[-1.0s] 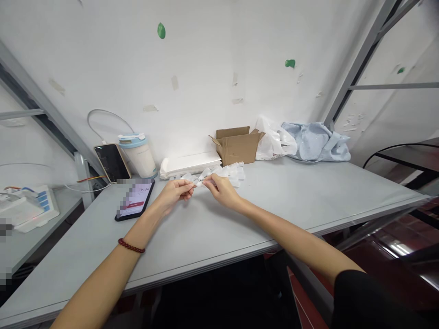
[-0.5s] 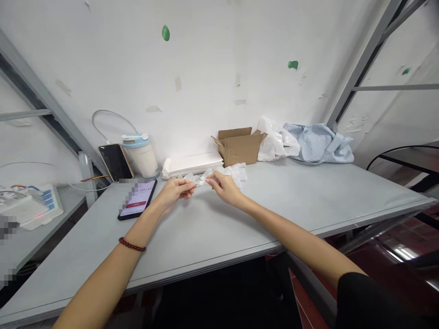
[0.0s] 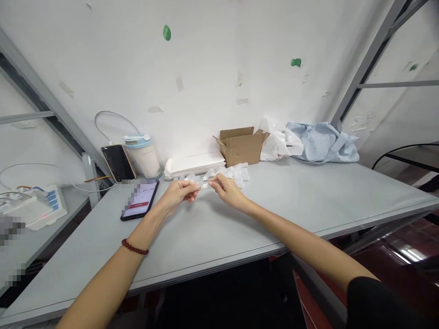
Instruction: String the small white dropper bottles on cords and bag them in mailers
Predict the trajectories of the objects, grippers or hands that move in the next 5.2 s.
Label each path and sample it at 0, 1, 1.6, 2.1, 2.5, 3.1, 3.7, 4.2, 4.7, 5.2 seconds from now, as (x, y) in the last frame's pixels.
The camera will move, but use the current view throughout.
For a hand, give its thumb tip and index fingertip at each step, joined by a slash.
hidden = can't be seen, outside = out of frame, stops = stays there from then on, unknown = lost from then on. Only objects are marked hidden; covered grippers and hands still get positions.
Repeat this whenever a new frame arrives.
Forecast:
small white dropper bottle: (204, 186) (203, 187) (190, 186) hidden hidden hidden hidden hidden hidden hidden
left hand: (202, 187)/(197, 194) (201, 187)/(197, 191) (191, 184)/(188, 190) (184, 176)/(182, 181) (189, 184)/(190, 186) (201, 190)/(205, 184) (199, 188)/(202, 181) (201, 187)/(198, 174) (199, 182)/(201, 185) (200, 181)/(201, 185)
right hand: (211, 182)/(212, 186) (209, 186)/(213, 191) (207, 184)/(208, 181) (213, 183)/(210, 182) (213, 185)/(209, 185) (209, 174)/(204, 175) unknown

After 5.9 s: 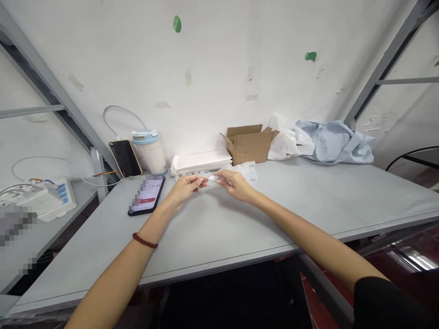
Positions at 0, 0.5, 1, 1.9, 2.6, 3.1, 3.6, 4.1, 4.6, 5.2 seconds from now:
left hand: (207, 179)/(207, 184) (207, 178)/(206, 185) (211, 178)/(212, 184) (206, 176)/(206, 180) (206, 176)/(207, 179) (210, 182)/(209, 188) (213, 187)/(212, 192) (208, 187)/(209, 190) (202, 184)/(203, 188) (193, 179)/(194, 182)
right hand: (218, 180)/(213, 177) (218, 181)/(213, 177) (219, 182)/(214, 179) (219, 178)/(214, 175) (218, 179)/(214, 176) (219, 181)/(214, 179) (220, 185)/(214, 183) (218, 185)/(213, 182) (217, 185)/(212, 177) (221, 185)/(219, 184)

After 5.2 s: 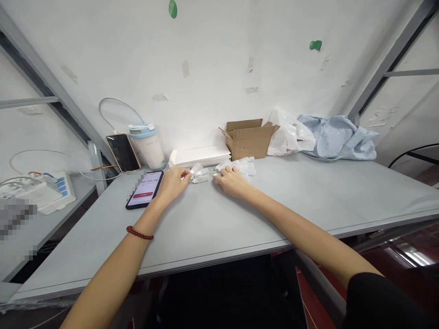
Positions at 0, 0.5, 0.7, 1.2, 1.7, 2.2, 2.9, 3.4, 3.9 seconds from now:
left hand: (191, 174)/(192, 177) (201, 177)/(201, 171) (201, 176)/(203, 178) (206, 180)/(206, 181) (208, 175)/(206, 182) (208, 175)/(205, 182) (208, 180)/(206, 184) (206, 175)/(204, 180) (210, 182)/(208, 188)
right hand: (219, 180)/(217, 180) (218, 172)/(213, 172) (217, 170)/(214, 174) (216, 169)/(219, 177) (216, 168)/(221, 179) (216, 168)/(222, 179) (214, 173)/(222, 183) (216, 168)/(222, 178) (214, 174)/(222, 184)

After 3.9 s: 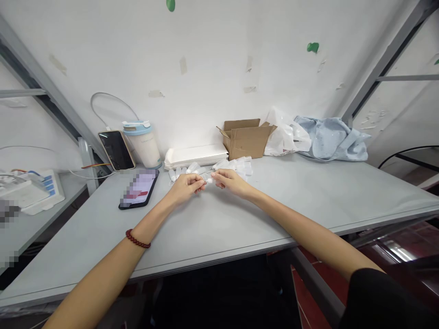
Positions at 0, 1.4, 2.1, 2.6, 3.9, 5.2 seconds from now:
small white dropper bottle: hidden hidden hidden (217, 166) (208, 172) (208, 175)
left hand: (207, 182)/(205, 188) (208, 181)/(205, 187) (176, 172)/(178, 174) (180, 171)/(184, 169) (202, 178)/(202, 181) (203, 182)/(205, 186)
right hand: (211, 174)/(219, 183) (212, 169)/(216, 178) (219, 175)/(215, 167) (226, 170)/(219, 166) (218, 163)/(216, 166) (217, 167)/(215, 170)

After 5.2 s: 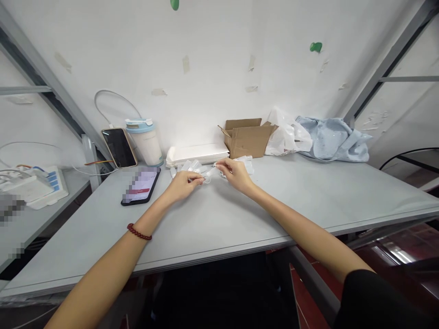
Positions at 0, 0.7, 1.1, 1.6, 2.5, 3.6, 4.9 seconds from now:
left hand: (204, 180)/(206, 184) (205, 183)/(206, 190) (205, 184)/(206, 191) (206, 181)/(207, 180) (183, 164)/(178, 153) (186, 168)/(188, 159) (205, 175)/(204, 179)
right hand: (218, 165)/(216, 168) (217, 171)/(217, 175) (216, 175)/(216, 177) (219, 166)/(219, 169) (223, 169)/(220, 164) (222, 161)/(220, 164) (219, 173)/(214, 169)

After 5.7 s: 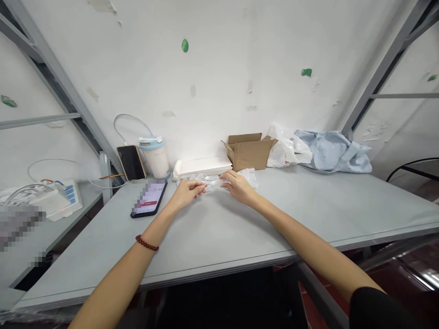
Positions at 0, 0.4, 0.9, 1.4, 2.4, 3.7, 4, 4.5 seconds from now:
left hand: (208, 186)/(207, 189) (208, 186)/(208, 189) (208, 189)/(208, 192) (210, 193)/(210, 198) (211, 193)/(207, 190) (213, 191)/(207, 197) (208, 180)/(206, 190) (211, 187)/(205, 194)
right hand: (223, 183)/(219, 181) (222, 184)/(218, 182) (223, 186)/(217, 184) (226, 192)/(217, 190) (222, 189)/(217, 189) (224, 197)/(217, 195) (220, 192)/(215, 190) (220, 194)/(216, 191)

